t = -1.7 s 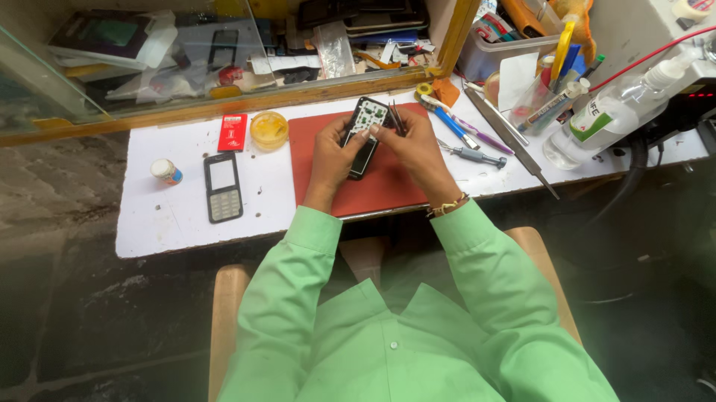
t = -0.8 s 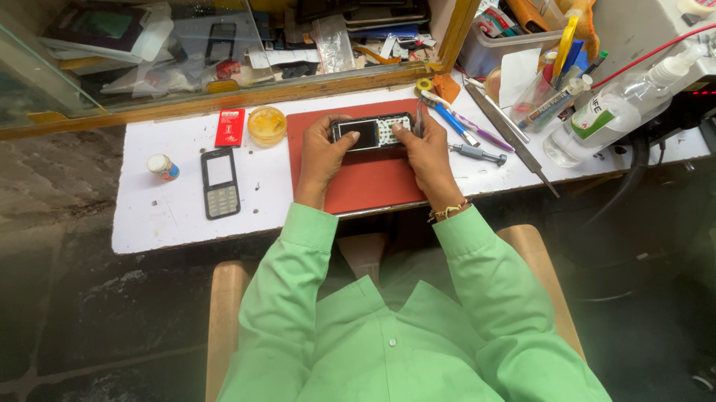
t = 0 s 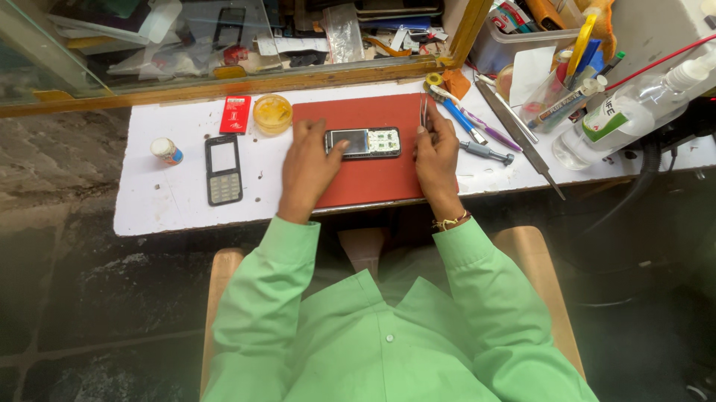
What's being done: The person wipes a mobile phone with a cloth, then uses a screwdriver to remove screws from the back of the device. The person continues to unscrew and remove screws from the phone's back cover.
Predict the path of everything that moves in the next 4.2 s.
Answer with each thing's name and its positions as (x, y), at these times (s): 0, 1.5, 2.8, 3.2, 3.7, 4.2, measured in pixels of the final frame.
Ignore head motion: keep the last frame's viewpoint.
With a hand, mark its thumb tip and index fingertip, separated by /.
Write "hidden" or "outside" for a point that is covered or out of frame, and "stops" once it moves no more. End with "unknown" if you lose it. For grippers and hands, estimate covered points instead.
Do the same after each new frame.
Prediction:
phone front cover with keypad: (223, 170) (294, 148) (300, 152) stops
orange cloth: (455, 83) (462, 79) (299, 127) (296, 132) (306, 135) (304, 150)
left hand: (345, 145)/(322, 122) (294, 147)/(297, 125) (281, 157)/(308, 133) (280, 154)/(310, 135) (277, 156)/(311, 136) (281, 156)/(307, 131)
right hand: (421, 129)/(425, 103) (459, 79)/(458, 71) (298, 168)/(302, 127) (297, 175)/(297, 135) (306, 171)/(312, 131) (314, 173)/(310, 153)

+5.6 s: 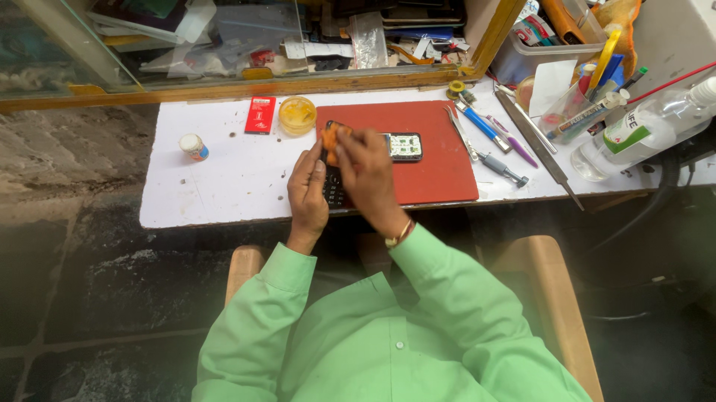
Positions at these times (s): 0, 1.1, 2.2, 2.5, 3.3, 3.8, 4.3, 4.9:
phone front cover with keypad: (335, 170) (324, 157) (392, 134) (384, 148) stops
orange cloth: (335, 141) (437, 119) (538, 98) stops
left hand: (319, 162)/(322, 138) (306, 158)/(304, 136) (354, 159)/(334, 135) (359, 167)/(354, 126) (353, 169)/(351, 139) (369, 155)/(361, 139) (376, 150)/(374, 137) (375, 150)/(374, 137)
right hand: (340, 148)/(341, 130) (449, 130)/(439, 121) (418, 158)/(420, 129) (413, 165)/(411, 137) (409, 167)/(404, 144) (417, 150)/(412, 136) (400, 153)/(399, 138) (397, 150)/(401, 137)

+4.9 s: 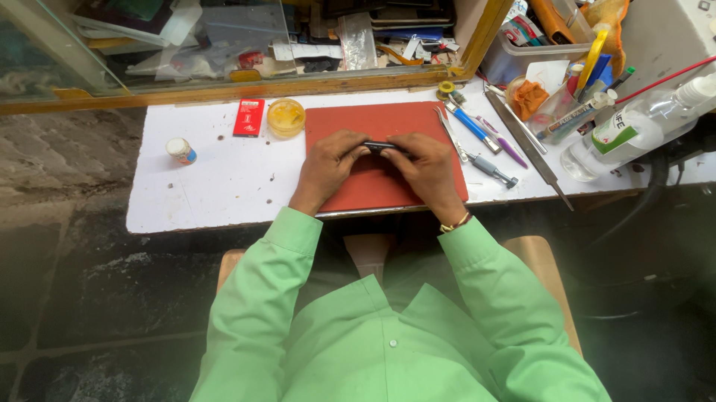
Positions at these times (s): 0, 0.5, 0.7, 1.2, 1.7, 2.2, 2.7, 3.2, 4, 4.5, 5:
black phone body: (378, 147) (385, 143) (386, 147) (383, 150) (378, 152) (382, 155) (378, 158) (385, 157) (392, 163) stops
phone front cover with keypad: (378, 145) (385, 140) (385, 145) (383, 149) (379, 150) (381, 153) (377, 156) (384, 154) (392, 161) stops
left hand: (367, 151)/(366, 138) (361, 144)/(364, 130) (375, 157)/(375, 125) (371, 149)/(378, 135) (352, 144)/(355, 134) (374, 159)/(375, 148) (372, 163)/(373, 150) (365, 157)/(365, 147) (376, 162)/(378, 154) stops
right hand: (389, 151)/(393, 138) (409, 148)/(412, 129) (401, 155)/(403, 138) (388, 163)/(394, 141) (386, 160)/(386, 141) (389, 166)/(392, 147) (389, 164)/(392, 151) (401, 165)/(402, 150) (412, 173)/(413, 156) (414, 171)/(419, 151) (409, 167)/(414, 153)

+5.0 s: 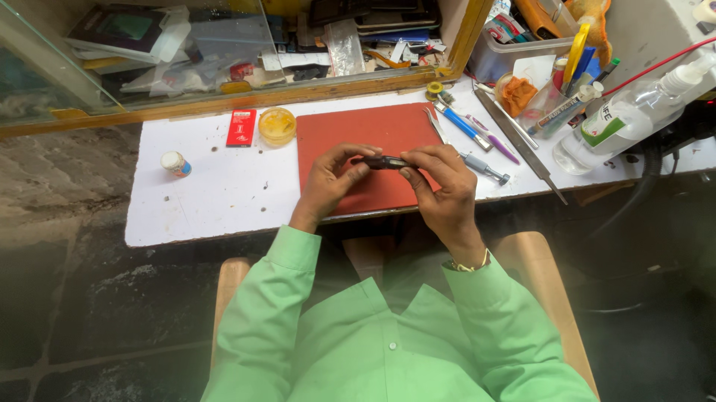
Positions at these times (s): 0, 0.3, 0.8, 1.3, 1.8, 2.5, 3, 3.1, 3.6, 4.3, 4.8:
black phone body: (384, 163) (371, 158) (358, 172) (370, 175) stops
phone front cover with keypad: (384, 161) (371, 152) hidden hidden hidden hidden hidden hidden hidden hidden hidden
grey precision screwdriver: (481, 168) (481, 168) (481, 168) (481, 168) (481, 168) (476, 157) (489, 138) (487, 137) (487, 136) stops
round yellow container: (276, 126) (276, 126) (276, 126) (276, 126) (276, 126) (276, 126) (276, 126) (276, 126) (276, 126) (276, 126) (257, 116)
left hand: (368, 168)/(371, 155) (371, 165)/(370, 157) (353, 178)/(342, 164) (351, 193)/(325, 155) (362, 198)/(332, 159) (266, 181)/(255, 176) (254, 180)/(244, 185) (233, 182)/(223, 187) (203, 187)/(199, 190) (280, 156)/(253, 142) (276, 127)/(237, 100)
right hand: (402, 168)/(406, 155) (384, 176)/(400, 142) (392, 177)/(390, 160) (395, 191)/(382, 168) (458, 155)/(461, 140) (470, 158)/(472, 145) (485, 139)/(487, 121) (481, 140)/(484, 121) (478, 141)/(486, 121) (484, 140)/(496, 123) (482, 140)/(493, 123)

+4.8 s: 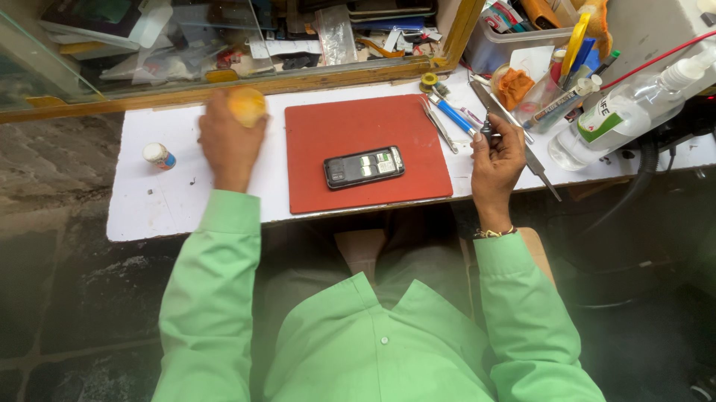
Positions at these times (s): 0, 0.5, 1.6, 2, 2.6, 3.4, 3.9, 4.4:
grey precision screwdriver: (488, 131) (489, 132) (486, 120) (378, 115) (385, 119) stops
round yellow container: (246, 106) (194, 109) stops
left hand: (267, 117)/(226, 88) (213, 113)/(167, 96) (335, 116)/(332, 114) (360, 116)/(359, 111) (365, 119)/(369, 116) (367, 118)/(371, 125) (367, 119)/(367, 124) (349, 120)/(341, 123)
right hand: (477, 133)/(489, 116) (477, 132)/(489, 115) (478, 124)/(483, 108) (362, 123)/(367, 108) (370, 129)/(375, 115) (372, 126)/(372, 119) stops

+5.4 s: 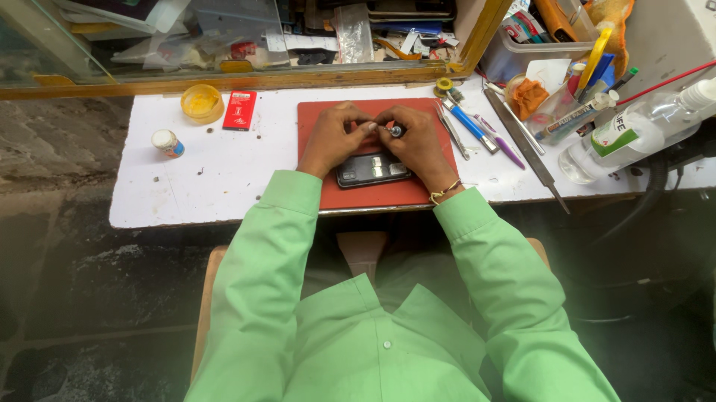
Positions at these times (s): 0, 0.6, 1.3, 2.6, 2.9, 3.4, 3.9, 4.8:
grey precision screwdriver: (394, 131) (393, 128) (393, 132) (409, 115) (416, 109) (422, 106) (430, 125) (410, 126)
left hand: (374, 127)/(373, 121) (374, 118)/(378, 121) (376, 122)/(371, 125) (325, 118)/(329, 120) (307, 111)/(316, 106) (309, 102)/(315, 96) (310, 102)/(316, 96) (376, 129)/(369, 122)
right hand: (379, 128)/(381, 121) (376, 128)/(379, 117) (378, 129)/(379, 122) (408, 117)/(408, 113) (415, 116)/(417, 101) (419, 110)/(424, 96) (419, 122)/(424, 114) (412, 125)/(417, 118)

